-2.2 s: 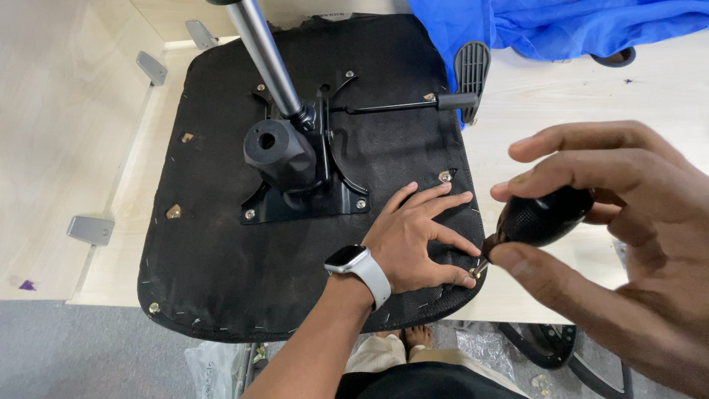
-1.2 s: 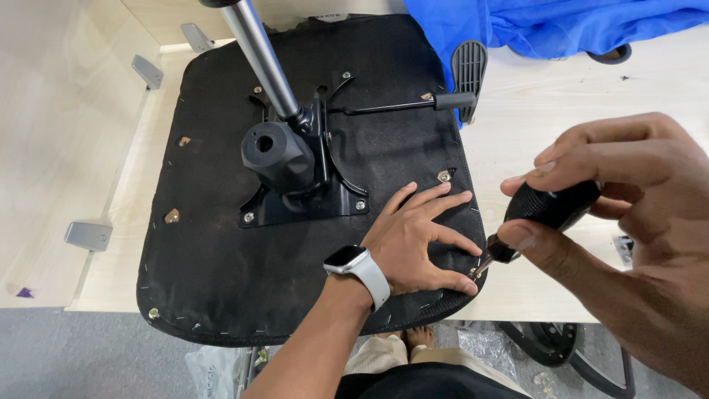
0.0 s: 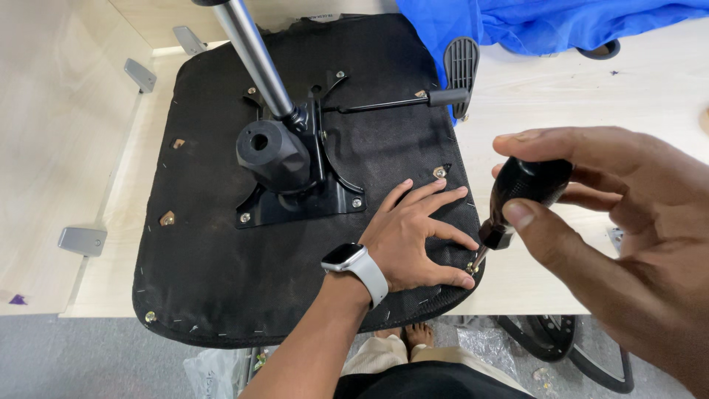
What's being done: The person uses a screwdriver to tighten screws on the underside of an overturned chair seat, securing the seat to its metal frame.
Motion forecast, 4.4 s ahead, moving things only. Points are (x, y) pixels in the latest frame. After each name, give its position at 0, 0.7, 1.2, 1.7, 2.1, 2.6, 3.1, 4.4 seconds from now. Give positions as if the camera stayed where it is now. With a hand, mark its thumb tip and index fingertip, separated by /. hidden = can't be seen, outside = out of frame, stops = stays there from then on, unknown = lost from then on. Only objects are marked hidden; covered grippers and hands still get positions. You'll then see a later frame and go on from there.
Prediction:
black-handled screwdriver: (523, 197) (530, 199) (518, 190) (523, 193) (504, 202) (509, 201) (510, 200) (505, 185)
small brass screw: (472, 267) (474, 269) (475, 269) (473, 273) (472, 270) (472, 266) (474, 257) (473, 246)
left hand: (472, 295)/(468, 258) (473, 295)/(472, 253) (474, 300)/(473, 231) (471, 298)/(473, 233) (472, 297)/(472, 231) (473, 296)/(473, 233) stops
right hand: (521, 212)/(526, 151) (510, 212)/(523, 167) (513, 212)/(522, 138) (495, 209)/(511, 158) (492, 223)/(484, 161) (522, 218)/(496, 174) (500, 221)/(494, 168) (500, 211)/(524, 138)

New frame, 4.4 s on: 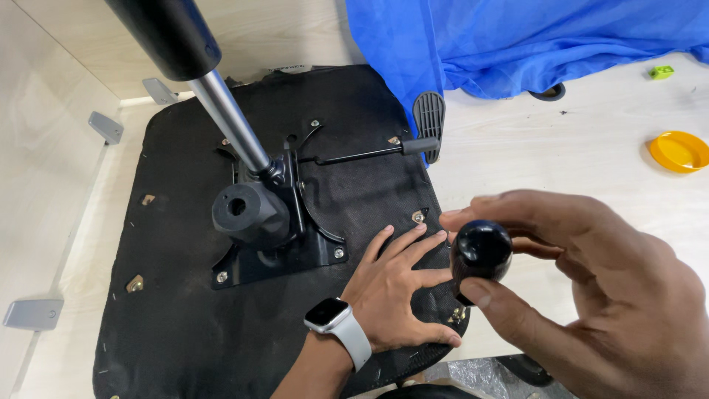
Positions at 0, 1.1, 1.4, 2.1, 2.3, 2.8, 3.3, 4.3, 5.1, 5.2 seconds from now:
black-handled screwdriver: (480, 255) (488, 255) (497, 250) (495, 260) (500, 261) (501, 254) (502, 258) (495, 264) stops
left hand: (459, 351)/(452, 283) (460, 351)/(452, 279) (459, 354)/(456, 280) (460, 351)/(455, 280) (460, 350)/(455, 279) (460, 349)/(457, 283) (461, 334)/(458, 286) stops
right hand: (478, 281)/(492, 211) (486, 282)/(477, 228) (478, 273)/(485, 241) (494, 288)/(478, 242) (474, 288)/(473, 246) (499, 279)/(499, 223) (485, 288)/(491, 242) (485, 289)/(474, 232) (477, 292)/(471, 241) (481, 292)/(471, 238)

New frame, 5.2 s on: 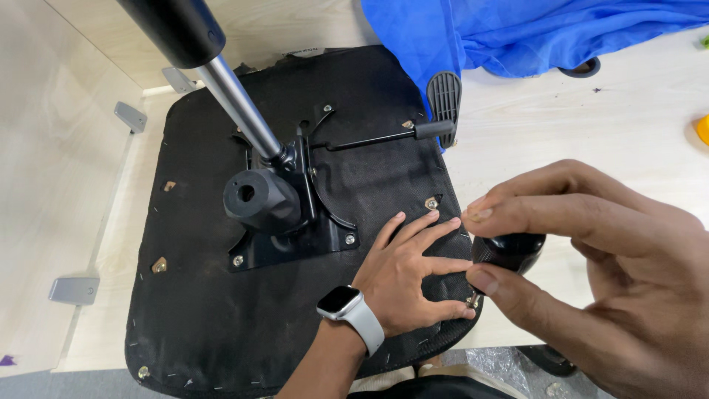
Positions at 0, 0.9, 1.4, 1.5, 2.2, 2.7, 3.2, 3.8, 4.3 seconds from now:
right hand: (487, 279)/(477, 223) (491, 275)/(477, 216) (476, 286)/(475, 224) (474, 283)/(470, 223) (476, 278)/(475, 222) (510, 261)/(505, 190) (487, 278)/(491, 217) (487, 286)/(492, 219) (505, 270)/(488, 215)

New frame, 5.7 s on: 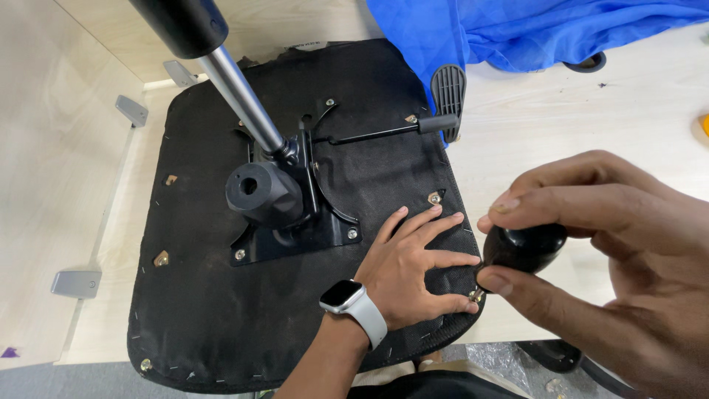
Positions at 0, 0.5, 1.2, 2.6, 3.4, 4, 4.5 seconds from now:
black-handled screwdriver: (520, 247) (515, 247) (513, 232) (517, 235) (525, 237) (512, 226) (532, 232)
right hand: (497, 276)/(500, 208) (510, 277)/(500, 207) (511, 253)/(514, 179) (487, 263)/(504, 193) (494, 263)/(511, 203) (508, 252)/(513, 182) (505, 256)/(526, 191)

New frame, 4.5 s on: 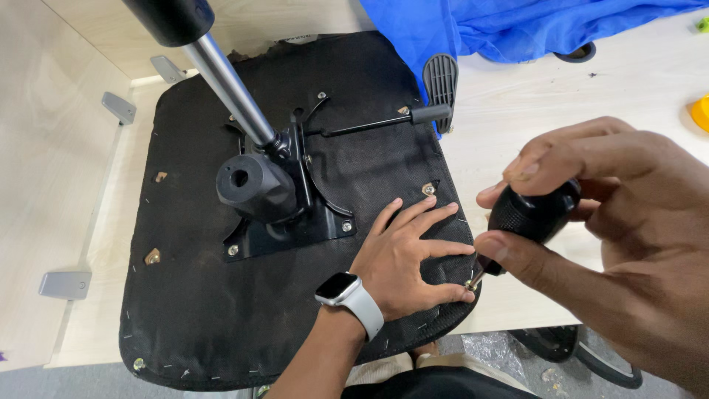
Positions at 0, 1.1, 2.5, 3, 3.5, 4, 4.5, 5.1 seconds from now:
black-handled screwdriver: (526, 217) (511, 215) (514, 223) (504, 219) (501, 213) (491, 213) (505, 208) (499, 209)
left hand: (472, 306)/(469, 259) (473, 309)/(465, 263) (473, 308)/(467, 260) (466, 305)/(460, 272) (469, 298)/(465, 287) (468, 297)/(460, 289) (464, 295)/(462, 288) (467, 294)/(455, 289)
right hand: (500, 242)/(520, 175) (513, 243)/(515, 169) (503, 256)/(505, 185) (498, 249)/(503, 169) (530, 240)/(499, 176) (494, 245)/(482, 172) (476, 242)/(488, 168) (472, 250)/(483, 165)

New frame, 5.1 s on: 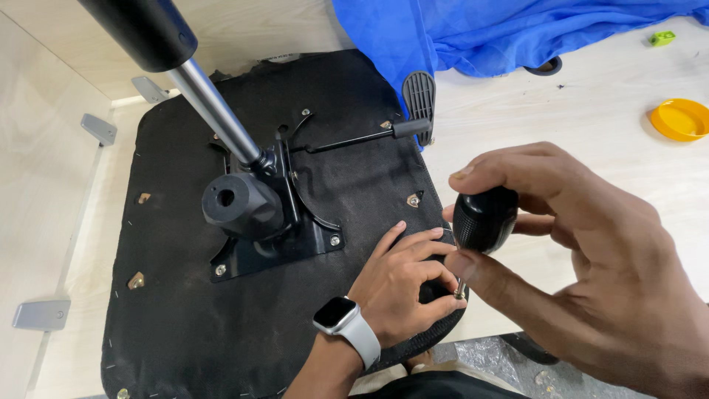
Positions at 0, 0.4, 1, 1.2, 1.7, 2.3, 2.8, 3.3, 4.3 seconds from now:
right hand: (460, 265)/(466, 182) (470, 251)/(471, 162) (456, 266)/(454, 186) (479, 257)/(466, 170) (454, 266)/(455, 191) (484, 252)/(480, 177) (470, 246)/(458, 177) (471, 251)/(477, 180) (460, 251)/(471, 183)

